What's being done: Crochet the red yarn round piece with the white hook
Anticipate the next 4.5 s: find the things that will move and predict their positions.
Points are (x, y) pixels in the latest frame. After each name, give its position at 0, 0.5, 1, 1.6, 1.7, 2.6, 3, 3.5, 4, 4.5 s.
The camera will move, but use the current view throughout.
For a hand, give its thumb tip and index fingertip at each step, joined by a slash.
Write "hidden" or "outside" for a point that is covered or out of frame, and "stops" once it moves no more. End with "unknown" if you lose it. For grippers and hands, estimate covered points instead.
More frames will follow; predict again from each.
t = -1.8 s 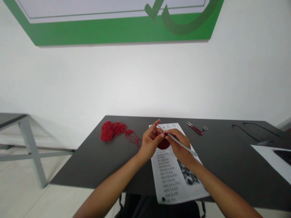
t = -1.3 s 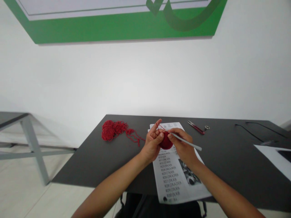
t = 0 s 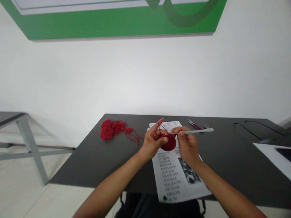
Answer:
white crochet hook: (191, 132) (194, 131) (197, 131) (198, 135) (197, 135) (184, 151) (179, 157) (184, 148) (176, 151) (182, 143)
red crocheted round piece: (169, 142) (168, 143) (167, 142) (166, 140) (165, 140) (162, 137) (164, 139) (159, 139) (155, 129) (157, 129)
left hand: (169, 140)/(163, 119) (169, 139)/(163, 119) (168, 138)/(163, 119) (169, 138)/(164, 119) (169, 138)/(163, 119) (165, 133)/(160, 118) (164, 132)/(164, 123) (164, 135)/(159, 115) (160, 130)/(157, 115) (160, 130)/(160, 118)
right hand: (180, 131)/(174, 134) (185, 132)/(178, 134) (185, 132)/(179, 135) (179, 135)/(175, 135) (177, 135)/(174, 135) (169, 139)/(165, 137) (167, 143)/(163, 139) (168, 144)/(163, 138) (164, 140)/(161, 139) (170, 135)/(164, 133)

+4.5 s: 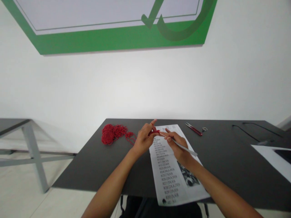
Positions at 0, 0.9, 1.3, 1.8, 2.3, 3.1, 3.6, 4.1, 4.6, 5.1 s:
white crochet hook: (179, 145) (174, 151) (180, 148) (180, 145) (181, 144) (181, 136) (183, 133) (186, 133) (188, 135) (177, 147)
red crocheted round piece: (155, 133) (162, 141) (158, 148) (156, 148) (154, 148) (162, 146) (164, 146) (163, 146) (162, 144) (160, 140)
left hand: (158, 133)/(158, 122) (161, 133)/(164, 128) (164, 145)/(164, 126) (157, 142)/(161, 127) (154, 140)/(160, 130) (166, 146)/(165, 129) (168, 145)/(165, 126) (169, 145)/(165, 130) (169, 144)/(165, 130) (167, 141)/(165, 133)
right hand: (167, 138)/(162, 136) (166, 139)/(164, 133) (164, 144)/(164, 143) (167, 145)/(167, 144) (169, 143)/(168, 142) (169, 136)/(168, 136) (172, 132)/(169, 135) (177, 132)/(173, 135) (175, 135)/(172, 137) (166, 142)/(163, 141)

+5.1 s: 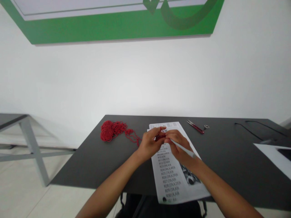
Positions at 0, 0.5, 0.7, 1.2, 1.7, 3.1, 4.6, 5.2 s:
white crochet hook: (179, 145) (185, 150) (186, 142) (184, 141) (182, 141) (185, 143) (190, 136) (181, 149)
red crocheted round piece: (161, 137) (165, 141) (160, 139) (155, 132) (162, 139) (154, 143) (163, 142) (161, 139)
left hand: (168, 138)/(166, 131) (164, 134)/(165, 127) (163, 134)/(161, 121) (159, 129)/(158, 121) (166, 135)/(165, 127) (153, 136)/(160, 130) (167, 139)/(166, 129) (166, 136)/(165, 127)
right hand: (167, 140)/(164, 140) (170, 140)/(166, 137) (169, 138)/(166, 137) (171, 133)/(168, 136) (167, 134)/(164, 135) (172, 141)/(170, 142) (174, 133)/(171, 135) (167, 139)/(164, 139)

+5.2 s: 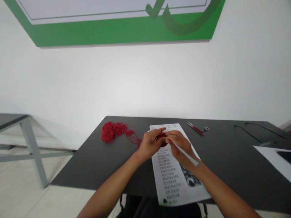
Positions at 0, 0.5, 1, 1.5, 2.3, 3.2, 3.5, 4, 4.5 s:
white crochet hook: (182, 150) (183, 152) (183, 147) (183, 145) (183, 146) (185, 145) (185, 146) (184, 141) (185, 145)
red crocheted round piece: (162, 140) (167, 143) (161, 141) (157, 132) (164, 140) (158, 142) (156, 143) (158, 143) (155, 144)
left hand: (167, 138)/(166, 128) (169, 138)/(168, 128) (164, 134)/(165, 128) (158, 130)/(161, 126) (166, 136)/(165, 127) (159, 135)/(163, 129) (158, 135)/(162, 131) (160, 138)/(162, 132) (154, 135)/(157, 134)
right hand: (169, 140)/(165, 141) (170, 140)/(165, 138) (167, 139)/(165, 140) (168, 138)/(164, 134) (169, 137)/(165, 135) (170, 141)/(168, 141) (171, 143)/(168, 141) (174, 137)/(171, 140) (173, 141)/(170, 141)

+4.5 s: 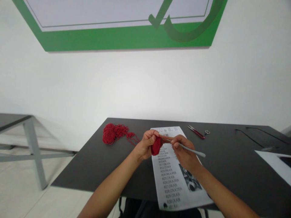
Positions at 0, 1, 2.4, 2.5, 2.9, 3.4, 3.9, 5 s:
white crochet hook: (186, 148) (188, 146) (194, 139) (195, 138) (196, 142) (197, 143) (192, 149) (188, 150)
red crocheted round piece: (156, 146) (169, 144) (168, 148) (168, 148) (167, 146) (167, 146) (165, 143) (163, 144)
left hand: (156, 138)/(158, 136) (167, 140)/(166, 126) (167, 142)/(164, 124) (167, 142)/(164, 124) (167, 141)/(163, 123) (167, 141)/(163, 123) (166, 140)/(162, 124) (163, 137)/(161, 123)
right hand: (174, 143)/(171, 144) (173, 137)/(171, 137) (182, 138)/(176, 138) (184, 137)/(177, 139) (182, 140)/(178, 140) (180, 141)/(177, 140) (175, 143)/(172, 141) (172, 144)/(168, 143)

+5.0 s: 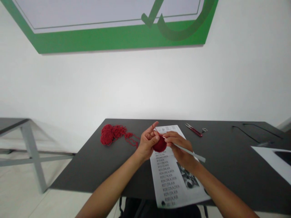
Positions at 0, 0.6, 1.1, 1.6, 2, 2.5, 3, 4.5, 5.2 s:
white crochet hook: (183, 149) (182, 146) (182, 148) (181, 151) (182, 150) (183, 147) (182, 141) (189, 148) (182, 158)
red crocheted round piece: (160, 144) (154, 136) (160, 140) (156, 146) (156, 149) (155, 146) (159, 146) (159, 142) (159, 141)
left hand: (160, 136)/(158, 123) (157, 132)/(151, 118) (162, 137)/(158, 124) (156, 135)/(160, 126) (158, 143)/(161, 125) (154, 140)/(159, 127) (161, 143)/(162, 126) (167, 142)/(160, 123) (165, 139)/(159, 124)
right hand: (168, 144)/(164, 142) (168, 139)/(164, 139) (166, 140)/(165, 141) (166, 145)/(163, 145) (165, 146)/(165, 146) (170, 144)/(167, 144) (174, 136)/(171, 139) (170, 143)/(167, 142) (166, 146)/(162, 142)

